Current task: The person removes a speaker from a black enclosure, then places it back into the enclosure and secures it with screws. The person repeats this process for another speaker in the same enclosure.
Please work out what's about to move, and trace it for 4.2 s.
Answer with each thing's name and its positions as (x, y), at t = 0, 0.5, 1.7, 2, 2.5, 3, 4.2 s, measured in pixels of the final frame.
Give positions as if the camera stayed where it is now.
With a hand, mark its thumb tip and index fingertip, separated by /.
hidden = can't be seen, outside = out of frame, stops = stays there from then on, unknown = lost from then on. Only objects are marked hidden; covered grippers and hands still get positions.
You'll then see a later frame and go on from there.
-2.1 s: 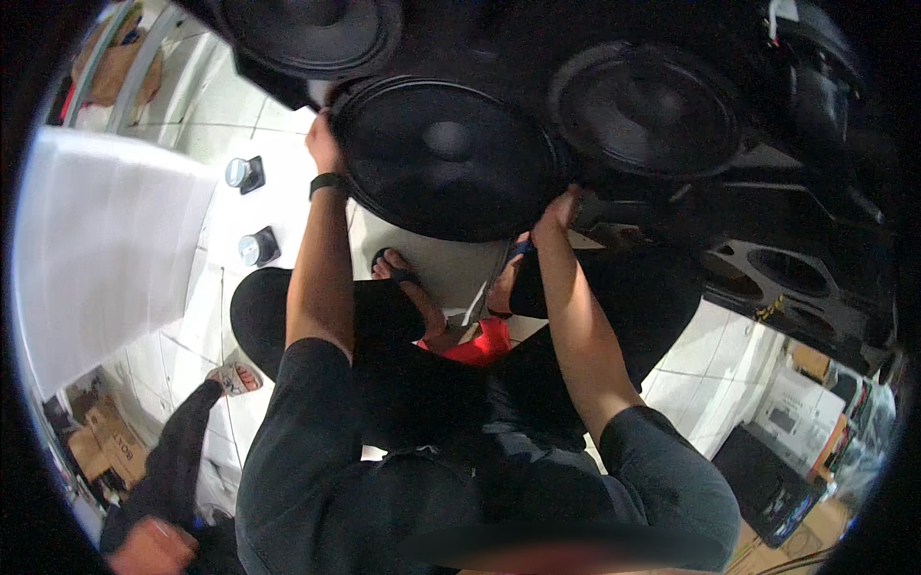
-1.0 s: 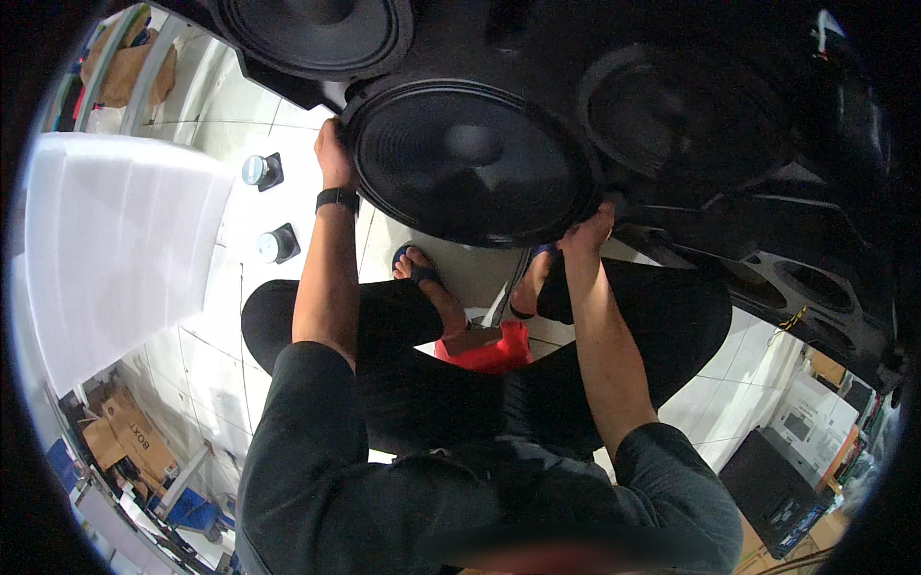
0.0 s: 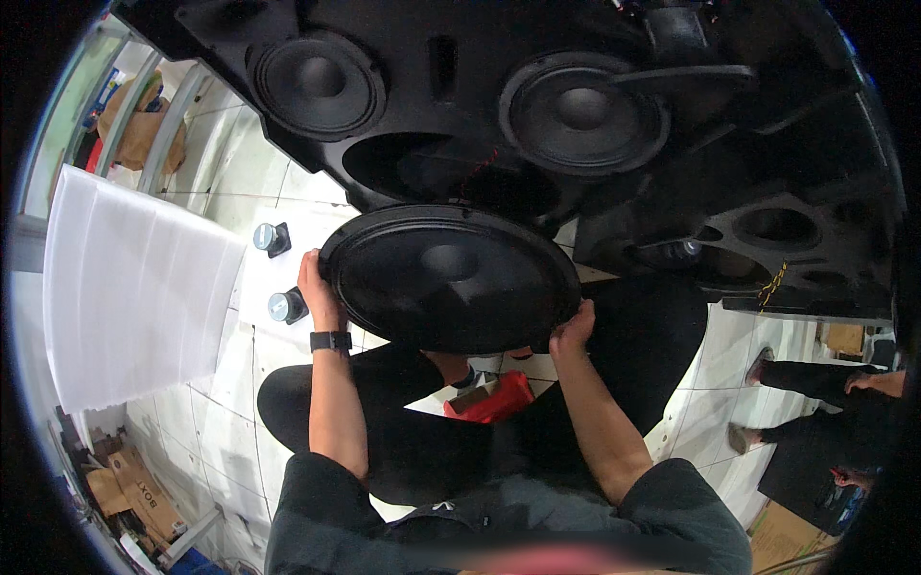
large black woofer speaker with red wire: (449, 273) (460, 290) (449, 310) (447, 305) (455, 307) (458, 305) (450, 316)
left hand: (313, 251)/(324, 254) (324, 309)/(336, 317) (343, 358)/(349, 365) (334, 351)/(344, 358) (383, 296)/(375, 296) (405, 299)/(404, 314) (414, 360)/(415, 355)
right hand: (585, 297)/(566, 285) (593, 299)/(573, 292) (508, 274)/(507, 235) (505, 276)/(500, 250) (517, 284)/(508, 257) (518, 287)/(507, 260) (407, 259)/(414, 243)

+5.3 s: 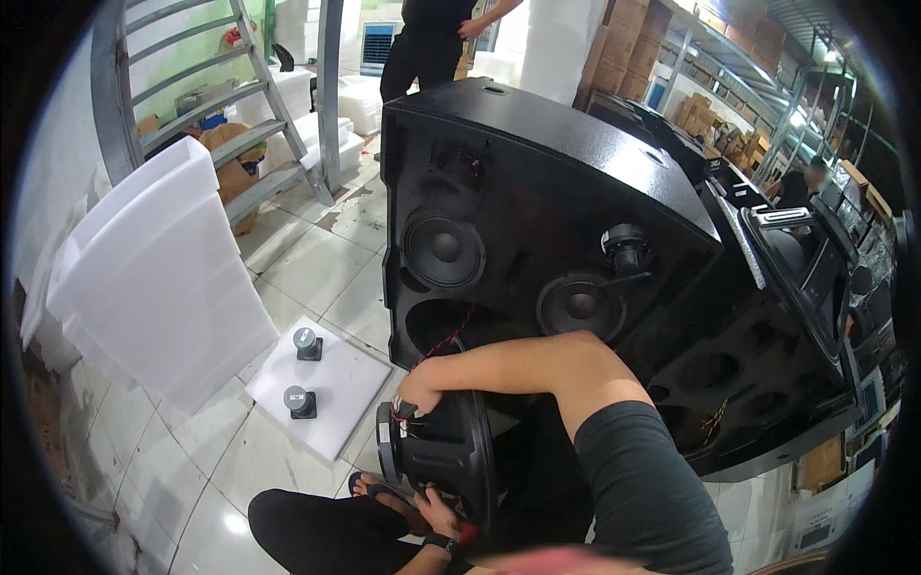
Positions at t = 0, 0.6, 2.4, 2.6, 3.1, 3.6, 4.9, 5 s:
large black woofer speaker with red wire: (443, 446) (464, 450) (449, 429) (448, 411) (441, 406) (441, 395) (459, 397) (460, 397)
left hand: (427, 486)/(427, 485) (448, 481)/(436, 483) (361, 413)/(385, 411) (343, 406)/(364, 403) (345, 422)/(369, 436) (364, 420)/(378, 432) (395, 429)/(407, 431) (396, 429)/(407, 430)
right hand: (425, 409)/(425, 400) (442, 405)/(428, 386) (459, 461)/(448, 427) (463, 454)/(446, 416) (479, 442)/(463, 409) (487, 429)/(471, 399) (512, 424)/(498, 399) (512, 423)/(498, 399)

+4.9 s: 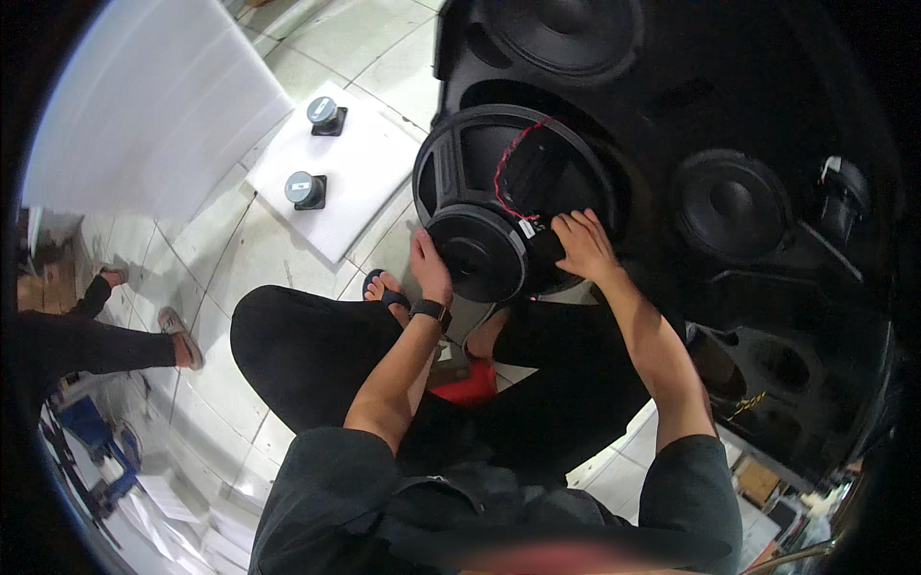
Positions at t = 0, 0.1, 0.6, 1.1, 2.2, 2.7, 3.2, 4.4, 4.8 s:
large black woofer speaker with red wire: (509, 206) (510, 205) (514, 201) (513, 201) (522, 203) (525, 207) (530, 207) (513, 201) (510, 200)
left hand: (417, 231)/(433, 233) (419, 231)/(434, 231) (420, 226)/(436, 224) (417, 223)/(436, 221) (446, 187)/(447, 205) (468, 182)/(457, 198) (451, 188)/(447, 209) (436, 196)/(438, 211) (445, 196)/(444, 206)
right hand: (563, 259)/(557, 223) (564, 259)/(557, 223) (563, 252)/(557, 216) (564, 251)/(555, 216) (549, 254)/(576, 242) (513, 260)/(546, 264) (506, 257)/(538, 262) (504, 240)/(542, 227) (509, 239)/(548, 229)

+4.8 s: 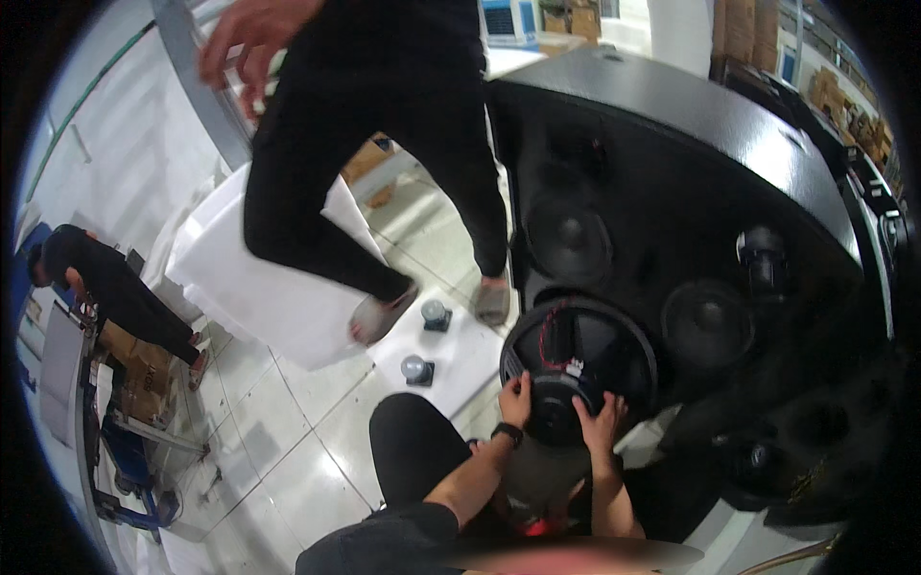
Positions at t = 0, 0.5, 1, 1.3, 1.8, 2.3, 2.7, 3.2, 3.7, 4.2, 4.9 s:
large black woofer speaker with red wire: (574, 372) (584, 375) (586, 376) (580, 374) (577, 375) (579, 374) (579, 376) (578, 380) (580, 389) (582, 387) (591, 387)
left hand: (525, 373)/(526, 383) (520, 372)/(522, 384) (519, 369)/(522, 385) (526, 371)/(524, 383) (529, 369)/(525, 382) (522, 367)/(523, 379) (516, 366)/(520, 372) (517, 370)/(513, 375) (531, 352)/(520, 360) (532, 355)/(515, 359) (543, 356)/(530, 358)
right hand: (575, 401)/(607, 391) (603, 410)/(623, 418) (595, 406)/(610, 422) (598, 412)/(609, 420) (597, 415)/(610, 420) (598, 417)/(597, 427) (597, 414)/(597, 428) (598, 416)/(601, 425) (596, 442)/(607, 441) (628, 485)/(647, 461) (621, 469)/(633, 451)

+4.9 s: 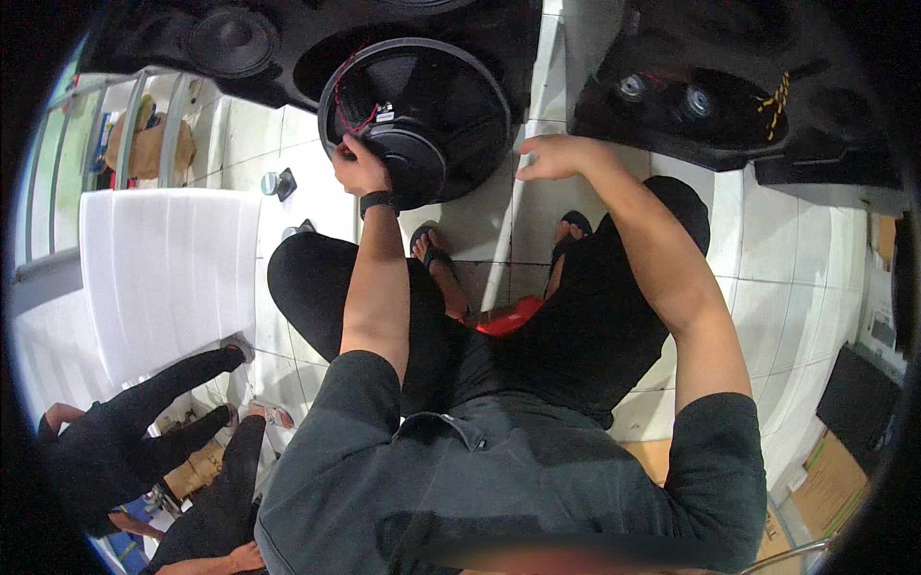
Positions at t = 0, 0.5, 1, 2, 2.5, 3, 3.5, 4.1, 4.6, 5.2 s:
left hand: (347, 136)/(348, 145) (351, 129)/(355, 140) (366, 133)/(361, 142) (280, 319)/(279, 318) (302, 335)/(315, 318) (649, 323)/(574, 254) (878, 383)/(869, 337) unknown
right hand: (519, 179)/(527, 153) (516, 190)/(518, 160) (540, 213)/(539, 189) (730, 286)/(730, 282) (775, 462)/(766, 428) (722, 541)/(712, 533) (833, 497)/(823, 489) (832, 470)/(826, 470) unknown

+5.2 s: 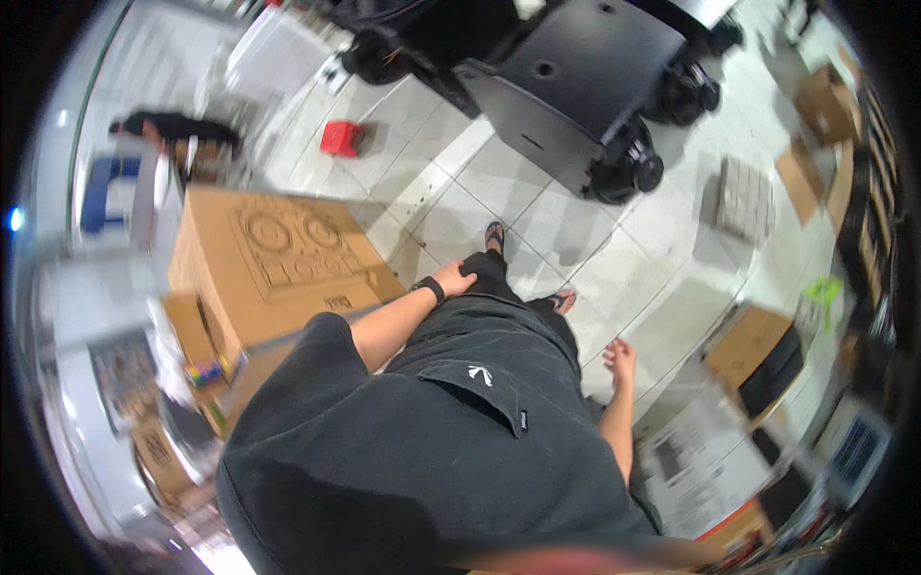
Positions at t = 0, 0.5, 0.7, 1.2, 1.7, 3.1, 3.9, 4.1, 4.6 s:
small tweeter with silver magnet and square black base: (332, 75) (332, 75) (332, 75) (332, 75) (332, 75) (332, 75) (332, 75) (343, 61) (311, 63)
small tweeter with silver magnet and square black base: (328, 74) (328, 74) (328, 74) (328, 74) (328, 74) (328, 74) (328, 74) (332, 74) (265, 90)
left hand: (476, 275)/(457, 263) (421, 273)/(417, 280) (399, 272)/(403, 285) (362, 261)/(371, 274) (320, 187)/(318, 204) (243, 91)/(239, 97) (308, 85)/(307, 85) (335, 78)/(335, 72) (267, 94)/(265, 91)
right hand: (612, 341)/(614, 339) (575, 246)/(583, 245) (499, 221)/(510, 216) (471, 183)/(481, 184) (370, 74)/(379, 72) (191, 13)/(191, 14) (336, 58)/(335, 48) (342, 57)/(337, 53) (298, 56)/(305, 50)

